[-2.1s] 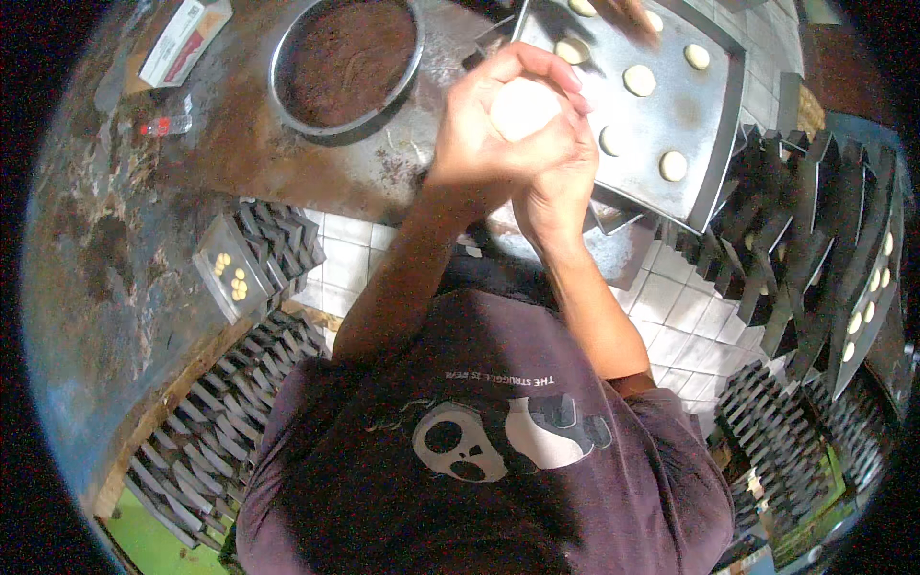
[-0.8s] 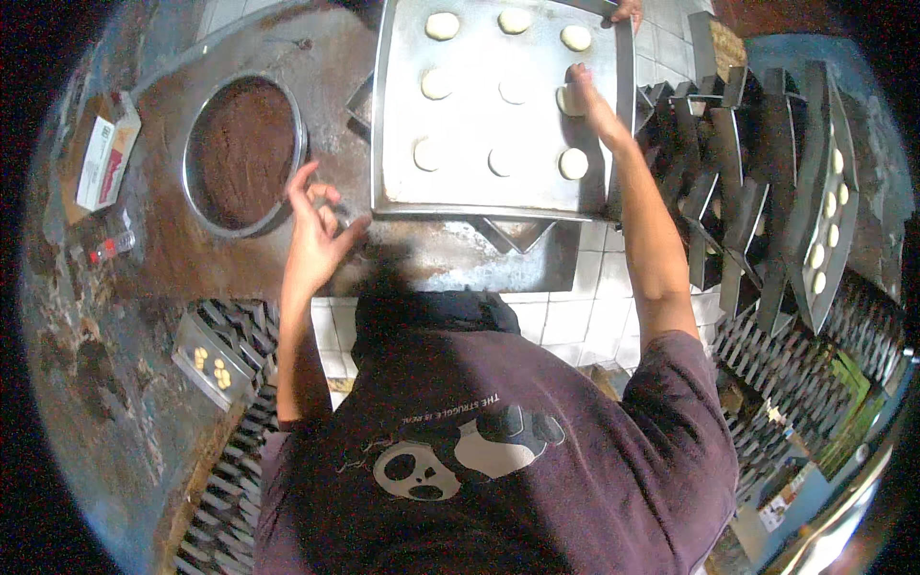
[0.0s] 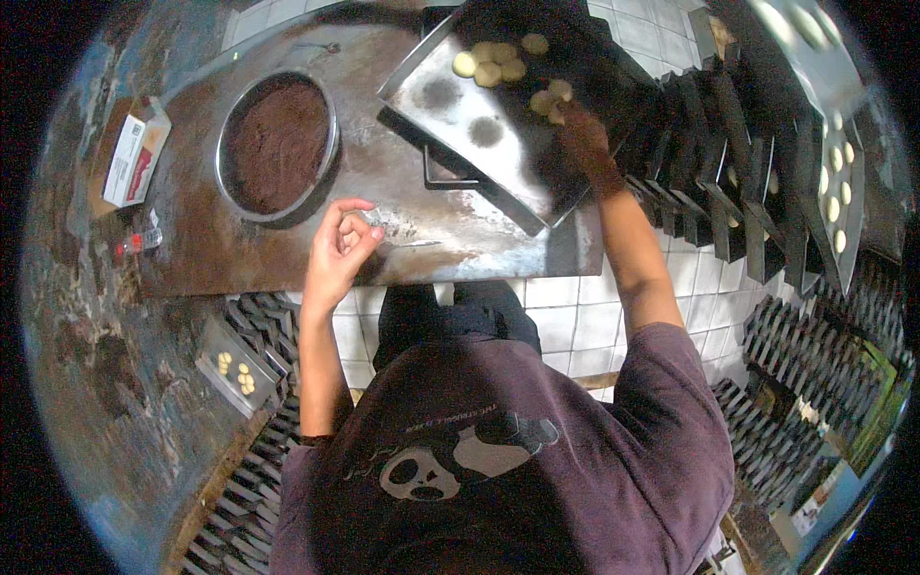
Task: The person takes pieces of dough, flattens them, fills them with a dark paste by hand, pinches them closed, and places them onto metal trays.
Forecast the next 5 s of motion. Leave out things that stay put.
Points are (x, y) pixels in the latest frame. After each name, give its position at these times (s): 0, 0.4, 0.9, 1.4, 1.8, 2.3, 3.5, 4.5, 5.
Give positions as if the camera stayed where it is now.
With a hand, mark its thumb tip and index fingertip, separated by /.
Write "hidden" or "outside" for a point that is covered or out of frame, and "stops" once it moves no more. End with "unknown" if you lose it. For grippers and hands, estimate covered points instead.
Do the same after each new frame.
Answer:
pale dough piece: (558, 112) (417, 202) (298, 218) (306, 249) (247, 264) (236, 263) (335, 226) (352, 203) (344, 202)
small metal spoon: (411, 243) (412, 238) (414, 233) (415, 230) (313, 177) (324, 170) hidden hidden hidden
left hand: (381, 231)/(373, 207) (389, 178)/(422, 182) (271, 192)/(294, 197) (316, 256)/(302, 237) (257, 264)/(238, 256) (250, 260)/(240, 252) (370, 244)/(363, 214) (345, 198)/(353, 183) (341, 187)/(350, 176)
right hand: (559, 127)/(560, 106) (425, 215)/(422, 198) (298, 179)/(304, 183) (422, 244)/(423, 228) (327, 182)/(320, 173) (331, 165)/(327, 163) (336, 251)/(318, 209) (352, 212)/(353, 183) (350, 217)/(334, 181)

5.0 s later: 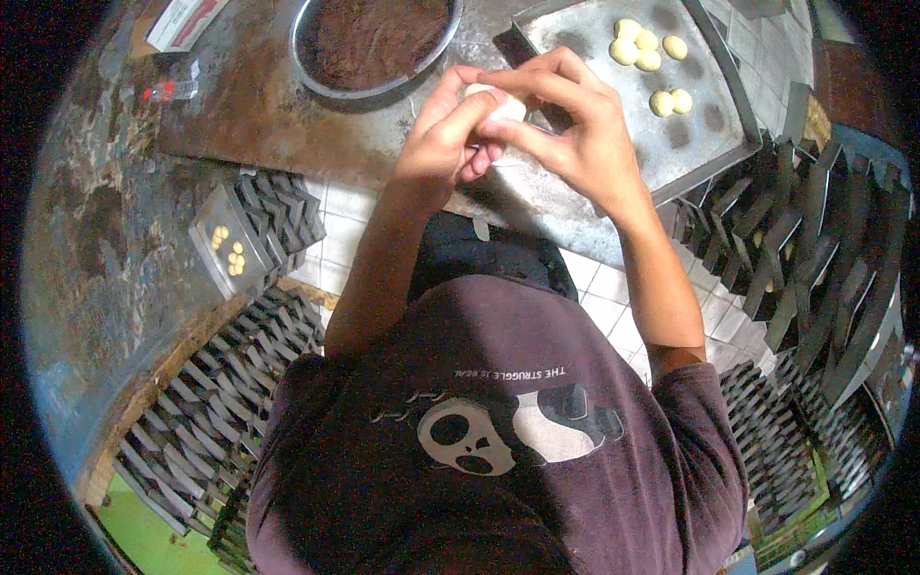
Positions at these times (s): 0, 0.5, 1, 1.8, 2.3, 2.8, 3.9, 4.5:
pale dough piece: (497, 106) (570, 92) (590, 97) (608, 116) (602, 110) stops
pale dough piece: (661, 103) (661, 103) (661, 103) (661, 103) (661, 103) (660, 105) (386, 137) (309, 147)
small metal spoon: hidden hidden hidden (511, 156) (511, 156) (511, 156) hidden (438, 119)
left hand: (493, 89)/(497, 82) (627, 119)/(610, 73) (612, 120)/(609, 68) (485, 145)/(473, 84) (400, 209)/(373, 165) (405, 174)/(387, 138) (429, 129)/(423, 104) (325, 154)/(325, 132)
right hand: (498, 126)/(495, 79) (563, 104)/(563, 71) (618, 152)/(627, 129) (580, 112)/(593, 78) (577, 107)/(582, 77) (662, 112)/(661, 102) (379, 89)/(388, 105) (455, 129)/(447, 119)

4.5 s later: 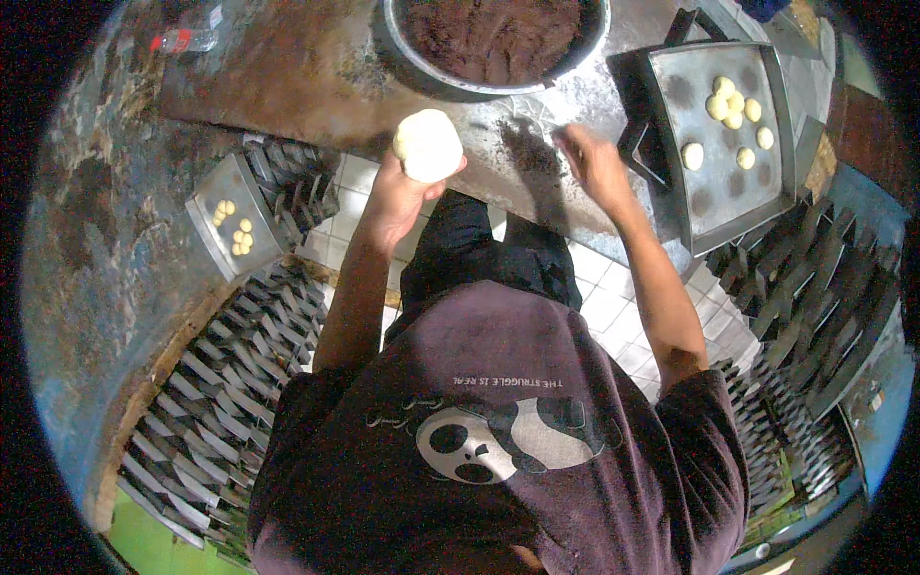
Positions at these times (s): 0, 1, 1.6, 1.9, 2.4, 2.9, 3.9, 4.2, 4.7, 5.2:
pale dough piece: (428, 145) (460, 104) (589, 161) (672, 202) (707, 223) (691, 216) (743, 215) (776, 250) (773, 237) (723, 216)
small metal spoon: (551, 132) (496, 98) (590, 165) stops
left hand: (447, 157)/(442, 127) (492, 117)/(467, 84) (597, 184)/(590, 142) (650, 229)/(660, 177) (689, 199)/(685, 194) (687, 203)/(687, 179) (744, 205)/(738, 171) (790, 275)/(800, 253) (769, 251)/(797, 218) (712, 220)/(745, 175)
right hand: (570, 149)/(561, 136) (546, 142)/(517, 111) (599, 205)/(618, 143) (679, 197)/(670, 174) (693, 238)/(701, 199) (699, 254)/(722, 197) (747, 225)/(735, 194) (750, 231)/(756, 201) (749, 287)/(745, 265) (716, 217)/(725, 202)

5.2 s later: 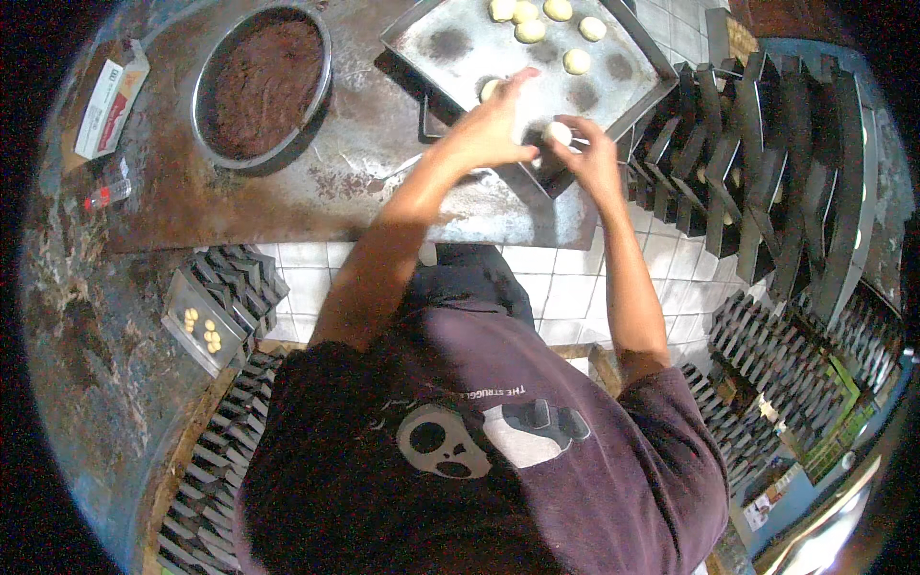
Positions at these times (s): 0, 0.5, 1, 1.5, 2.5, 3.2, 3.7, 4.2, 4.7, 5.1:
pale dough piece: (558, 135) (536, 138) stops
pale dough piece: (576, 60) (576, 60) (504, 92) (318, 142) (218, 223) (212, 211) (223, 194) (316, 191) (352, 177) (353, 176)
small metal spoon: (404, 165) (404, 165) (404, 165) (378, 150) (326, 121) (285, 136) (302, 169) hidden hidden hidden
left hand: (529, 146)/(533, 74) (335, 213)/(298, 178) (392, 129)/(397, 116) (284, 101)/(329, 104) (242, 220)/(233, 212) (240, 207)/(227, 198) (248, 182)/(236, 175) (348, 204)/(342, 173) (361, 171)/(373, 161) (344, 163)/(360, 140)
right hand: (552, 142)/(557, 119) (539, 115)/(539, 92) (517, 88)/(510, 82) (328, 91)/(338, 100) (340, 130)/(322, 119) (273, 134)/(275, 133) (318, 185)/(289, 175) (324, 220)/(312, 160) (361, 202)/(339, 129) (364, 170)/(364, 144)

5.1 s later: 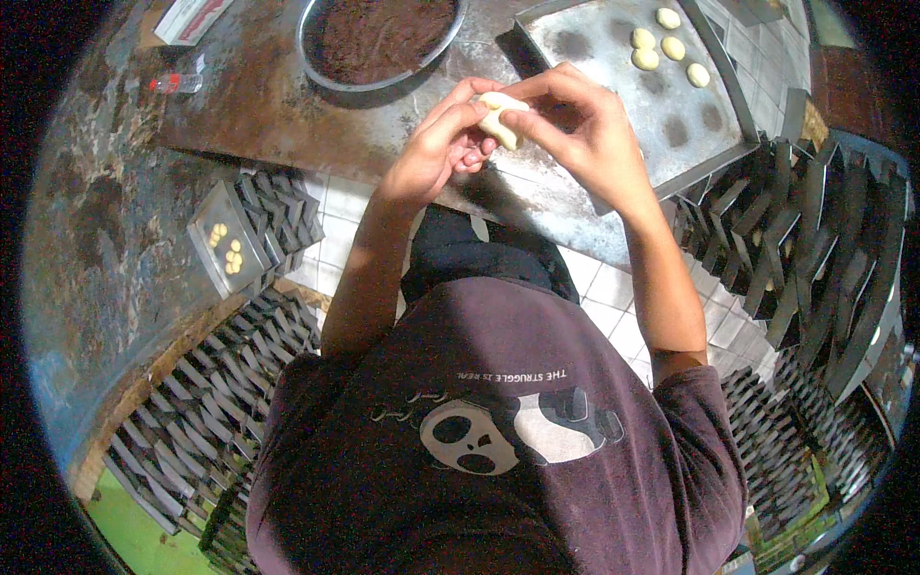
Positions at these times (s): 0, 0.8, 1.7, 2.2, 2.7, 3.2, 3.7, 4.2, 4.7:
pale dough piece: (502, 118) (519, 79) (614, 94) (683, 136) (676, 133) stops
pale dough piece: (643, 39) (643, 39) (643, 39) (643, 39) (643, 39) (641, 63) (559, 69) (456, 132) (349, 136)
small metal spoon: hidden hidden hidden hidden (506, 176) (506, 176) (494, 156) (481, 135) (466, 113)
left hand: (488, 105)/(503, 93) (545, 71)/(524, 53) (626, 113)/(628, 58) (614, 149)/(617, 66) (473, 149)/(446, 93) (504, 93)/(496, 76) (506, 24)/(536, 57) (487, 141)/(475, 108) (360, 134)/(363, 116)
right hand: (512, 117)/(515, 96) (549, 101)/(539, 79) (629, 135)/(639, 93) (679, 137)/(692, 131) (675, 93)/(685, 83) (652, 61)/(652, 59) (533, 54)/(544, 60) (453, 82)/(457, 93) (477, 121)/(468, 109)

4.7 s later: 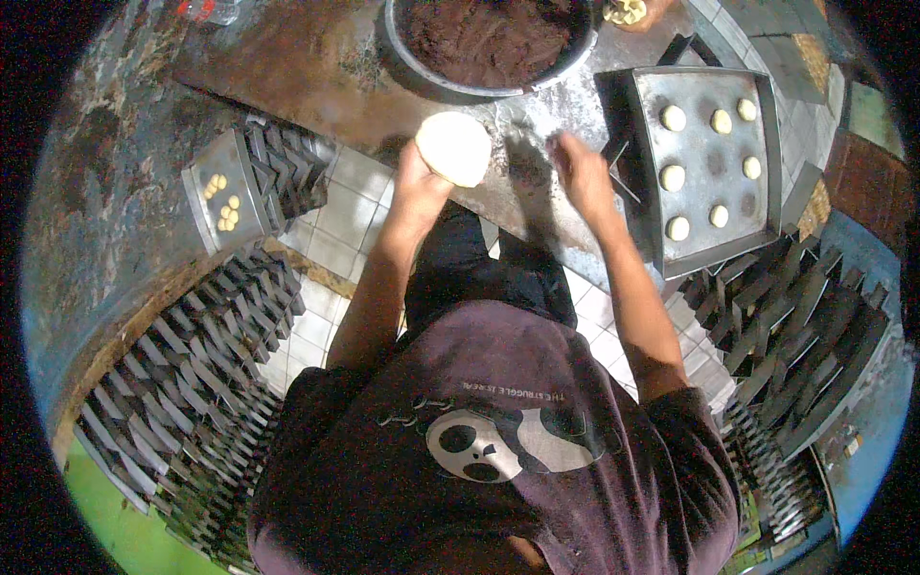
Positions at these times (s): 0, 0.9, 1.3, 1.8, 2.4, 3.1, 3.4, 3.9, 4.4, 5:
pale dough piece: (454, 148) (407, 117) (468, 115) (576, 180) (662, 224) (674, 220) (693, 197) (742, 231) (748, 229) (750, 204)
small metal spoon: (553, 145) (492, 79) (500, 118) (594, 204) stops
left hand: (468, 150)/(471, 128) (438, 133)/(426, 106) (493, 130)/(475, 103) (579, 206)/(580, 178) (649, 209)/(652, 204) (665, 191)/(667, 182) (699, 195)/(686, 165) (758, 253)/(769, 229) (730, 223)/(750, 187) (662, 209)/(692, 142)
right hand: (562, 157)/(556, 141) (522, 77)/(509, 75) (546, 161)/(523, 129) (589, 222)/(605, 182) (652, 252)/(680, 191) (665, 246)/(692, 199) (701, 202)/(690, 185) (725, 231)/(725, 199) (745, 254)/(759, 224) (743, 202)/(756, 200)

